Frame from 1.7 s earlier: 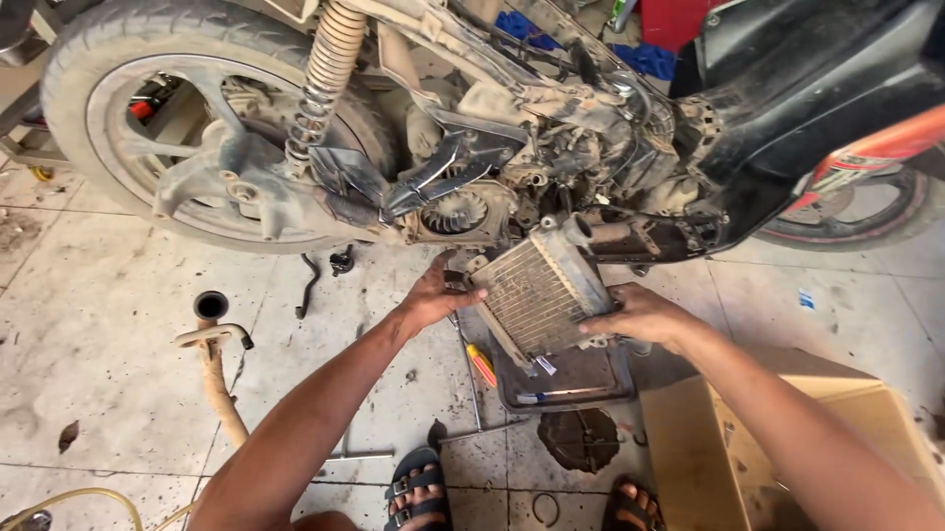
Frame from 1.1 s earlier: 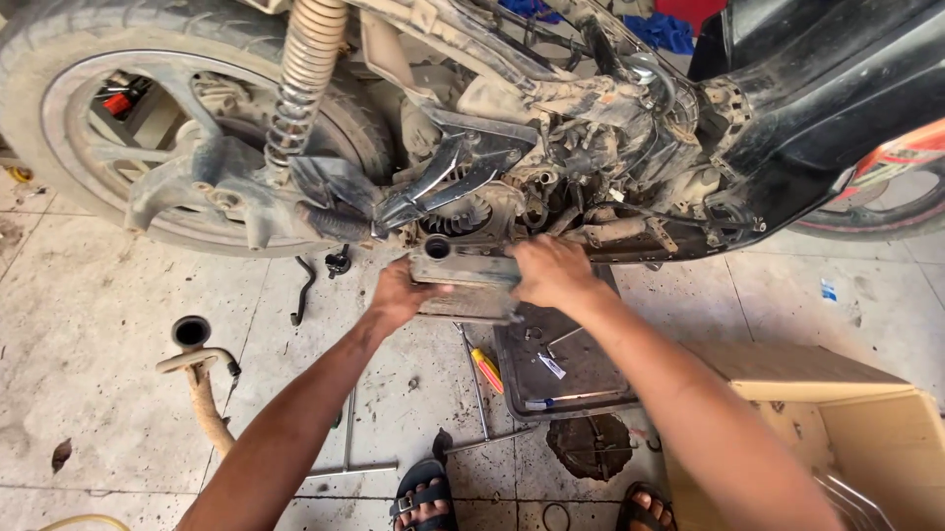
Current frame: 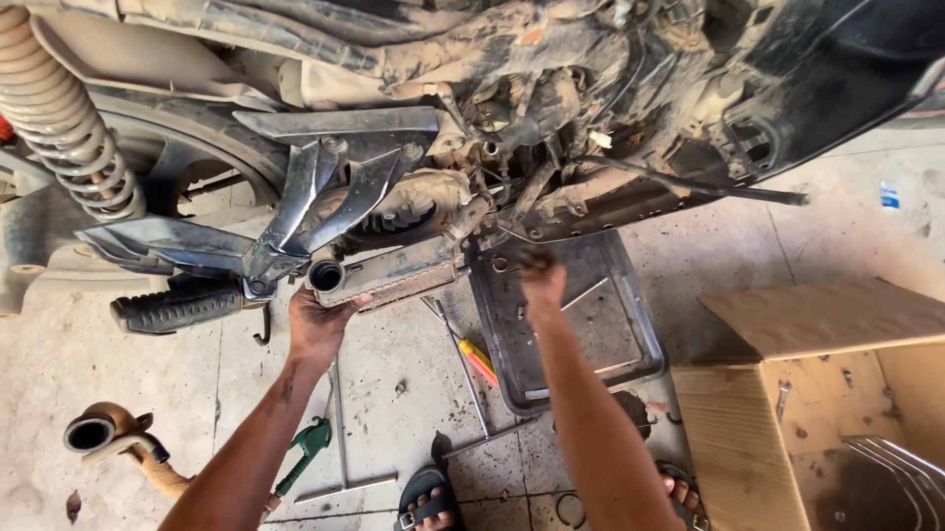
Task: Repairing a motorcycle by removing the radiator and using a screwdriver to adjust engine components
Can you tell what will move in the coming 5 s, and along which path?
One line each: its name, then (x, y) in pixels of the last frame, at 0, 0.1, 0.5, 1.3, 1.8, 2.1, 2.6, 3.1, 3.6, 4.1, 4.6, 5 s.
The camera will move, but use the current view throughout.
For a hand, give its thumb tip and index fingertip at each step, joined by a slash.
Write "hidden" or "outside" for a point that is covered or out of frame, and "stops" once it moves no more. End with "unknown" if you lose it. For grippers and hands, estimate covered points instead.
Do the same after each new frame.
dusty metal radiator: (396, 274) (395, 279) (398, 278) (394, 283) (395, 283) (392, 279) (403, 281) (392, 282) (391, 278) (388, 280) (436, 287) (431, 280)
left hand: (366, 301)/(345, 273) (369, 303)/(348, 277) (376, 308)/(356, 283) (369, 309)/(349, 288) (372, 309)/(353, 288) (371, 309)/(354, 289) (379, 310)/(363, 286) (371, 310)/(352, 284) (366, 307)/(347, 280) (366, 311)/(344, 281) (422, 320)/(394, 298) (429, 313)/(405, 288)
right hand: (522, 260)/(530, 254) (533, 264)/(539, 253) (497, 285)/(496, 265) (485, 265)/(493, 260) (484, 255)/(497, 253) (496, 260)/(511, 254) (523, 259)/(520, 259) (514, 255)/(515, 251) (508, 249)/(508, 247) (513, 249)/(512, 250) (531, 256)/(519, 259) (525, 256)/(524, 249)

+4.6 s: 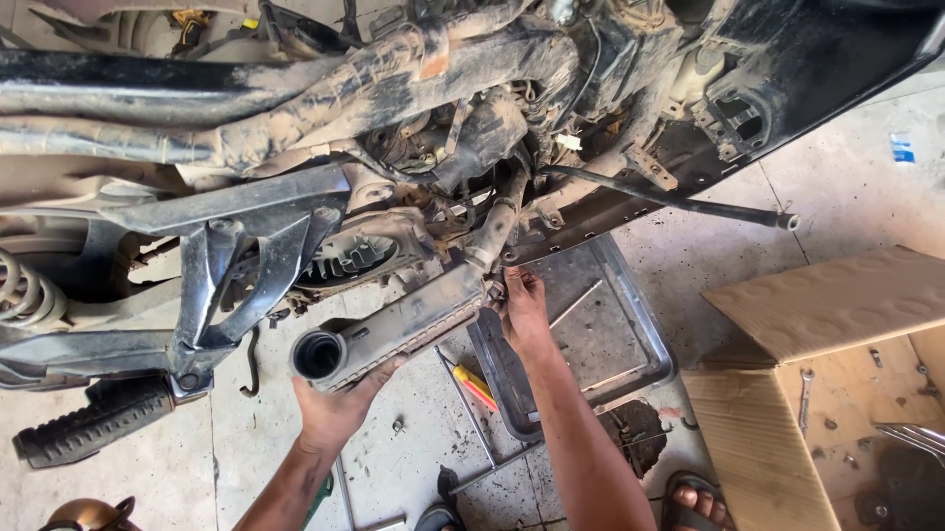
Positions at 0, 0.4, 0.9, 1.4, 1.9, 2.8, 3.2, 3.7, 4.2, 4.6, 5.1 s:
dusty metal radiator: (399, 324) (390, 319) (399, 337) (394, 346) (423, 354) (412, 351) (453, 372) (452, 371) (397, 334) (397, 323) (392, 321)
left hand: (386, 363)/(352, 343) (393, 355)/(362, 332) (396, 368)/(363, 360) (390, 374)/(346, 361) (416, 396)/(358, 386) (418, 381)/(369, 381) (431, 486)/(389, 473) (505, 286)/(492, 256) (397, 361)/(360, 352) (395, 353)/(363, 344) (389, 351)/(355, 341)
right hand: (508, 267)/(497, 269) (504, 265)/(502, 256) (491, 280)/(488, 269) (510, 252)/(502, 254) (509, 266)/(524, 240) (505, 245)/(498, 258) (515, 247)/(510, 242) (508, 261)/(513, 241) (511, 269)/(502, 265) (496, 278)/(493, 292) (499, 290)/(496, 278)

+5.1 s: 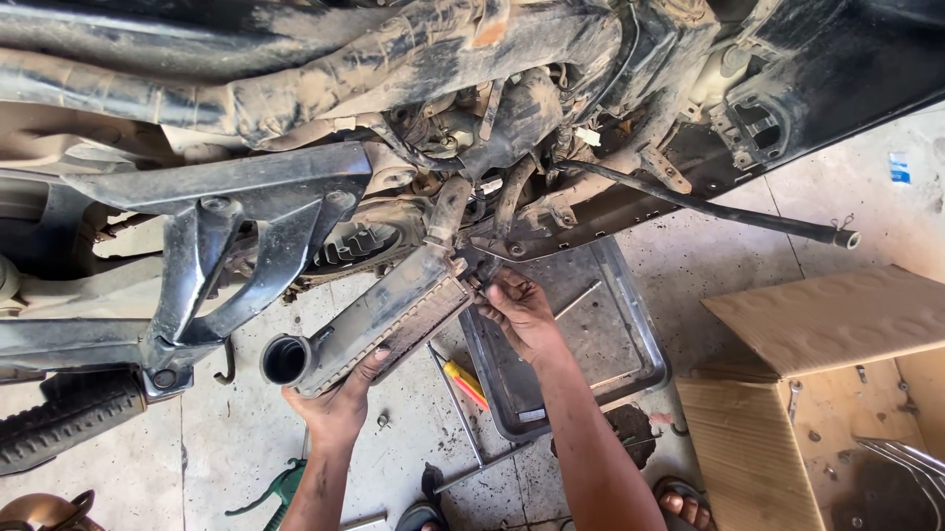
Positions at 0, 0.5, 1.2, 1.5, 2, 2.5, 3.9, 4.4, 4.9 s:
dusty metal radiator: (381, 322) (374, 321) (370, 320) (364, 325) (363, 322) (366, 318) (419, 350) (423, 350) (421, 336)
small metal hose clamp: hidden hidden (518, 322) (518, 322) (518, 322) (511, 320) (538, 231) (498, 281) (468, 319)
left hand: (377, 353)/(341, 342) (373, 354)/(337, 344) (365, 356)/(322, 342) (358, 357)/(308, 340) (357, 354)/(303, 339) (357, 354)/(307, 338) (389, 383)/(371, 364) (406, 394)/(384, 369) (439, 350)/(419, 299)
right hand: (493, 290)/(489, 276) (475, 288)/(476, 278) (557, 324)/(560, 307) (567, 363)/(563, 349) (547, 354)/(556, 335) (514, 328)/(504, 314) (537, 244)/(529, 226) (532, 309)/(533, 289) (441, 336)/(454, 293)

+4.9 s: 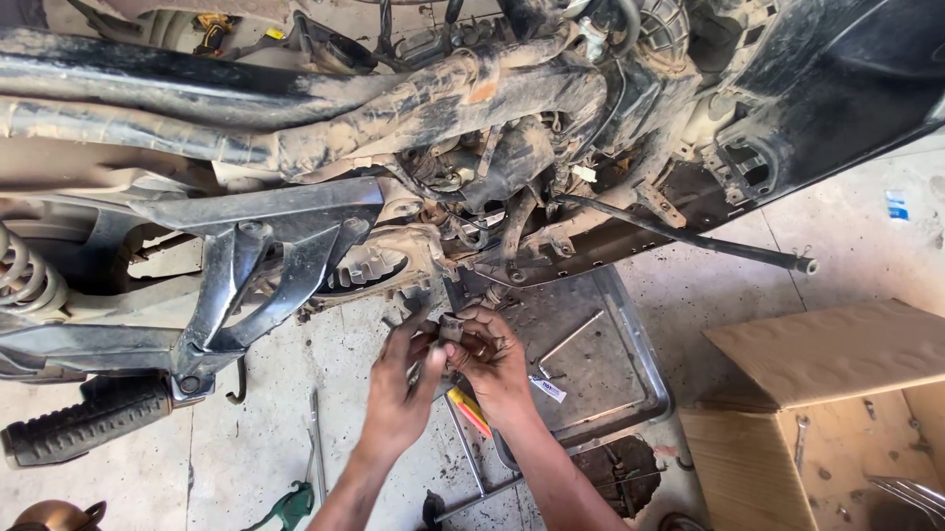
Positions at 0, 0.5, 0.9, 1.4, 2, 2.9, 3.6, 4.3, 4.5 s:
dusty metal radiator: (428, 351) (437, 340) (445, 335) (439, 340) (434, 346) (438, 340) (436, 342) (429, 338) (421, 342)
small white and blue sealant tube: (548, 388) (548, 388) (548, 388) (541, 389) (534, 250) (512, 227) (463, 224) (501, 223) (508, 214)
left hand: (444, 364)/(428, 317) (466, 375)/(455, 356) (473, 372)/(467, 356) (452, 362)/(445, 338) (454, 367)/(444, 357) (457, 368)/(446, 365) (455, 369)/(443, 346) (454, 367)/(449, 352) (454, 369)/(447, 354)
right hand: (447, 353)/(461, 313) (468, 363)/(465, 338) (477, 358)/(470, 349) (545, 392)/(545, 375) (520, 265)/(526, 236) (499, 227)/(502, 212) (459, 233)/(467, 220) (494, 226)/(497, 216) (499, 211)/(495, 209)

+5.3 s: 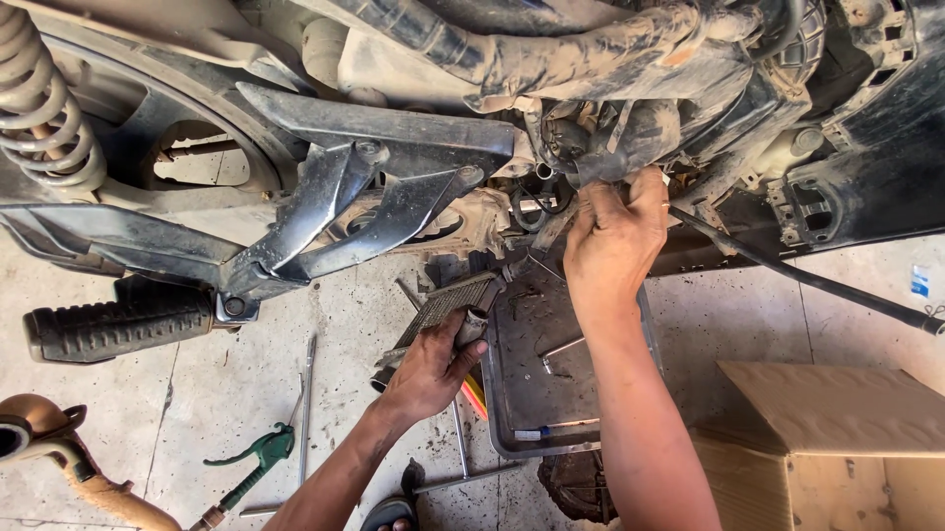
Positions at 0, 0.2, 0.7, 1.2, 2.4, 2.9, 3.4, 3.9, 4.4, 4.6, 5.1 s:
dusty metal radiator: (443, 314) (445, 312) (442, 312) (441, 322) (411, 265) (406, 263) (415, 262) (444, 254) (448, 257) (460, 263) (480, 251)
small white and blue sealant tube: (582, 194) (580, 192) (576, 187) (577, 309) (560, 376) stops
left hand: (486, 350)/(477, 325) (487, 347)/(477, 323) (486, 348)/(476, 333) (485, 352)/(469, 316) (504, 234)/(501, 207) (522, 220)/(511, 197) (512, 226)/(521, 194) (494, 261)/(488, 207) (410, 275)/(404, 230) (430, 263)/(463, 224) (444, 249)/(478, 217)
right hand: (591, 180)/(576, 203) (591, 175)/(578, 200) (587, 185)/(576, 201) (572, 312)/(565, 305) unknown

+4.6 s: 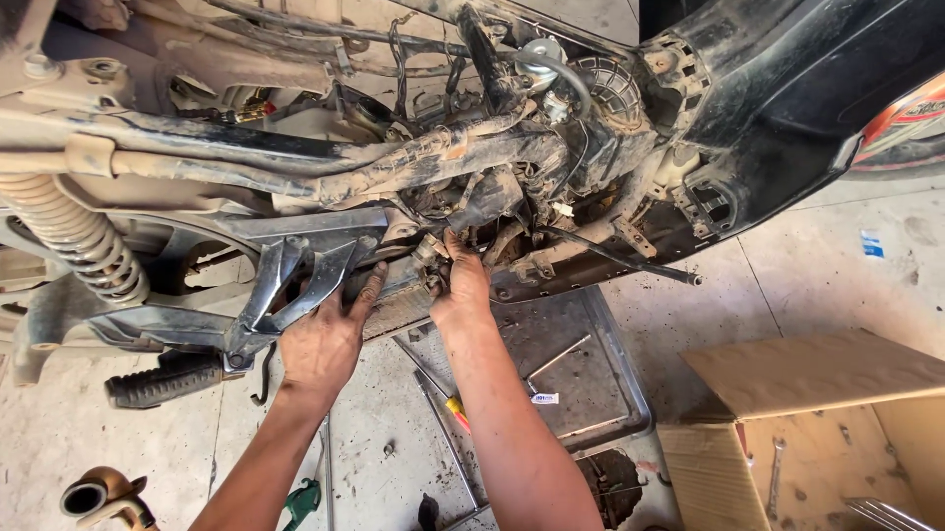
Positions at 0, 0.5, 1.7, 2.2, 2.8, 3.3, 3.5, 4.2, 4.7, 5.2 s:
dusty metal radiator: (387, 301) (395, 288) (363, 290) (360, 282) (364, 279) (360, 283) (374, 289) (366, 292) stops
left hand: (364, 305)/(379, 270) (371, 292)/(389, 263) (320, 297)/(311, 312) (320, 286)/(291, 297) (320, 295)/(304, 338) (341, 314)/(284, 305) (404, 293)/(401, 272) (436, 262)/(431, 222) (430, 266)/(442, 219) (433, 262)/(448, 222)
right hand: (445, 224)/(453, 244) (423, 252)/(429, 258) (460, 266)/(464, 255) (425, 345)/(435, 336) (408, 299)/(412, 306) (475, 298)/(477, 289) (453, 249)/(464, 234) (450, 231)/(458, 225) (460, 225)/(465, 225) (469, 228)/(471, 227)

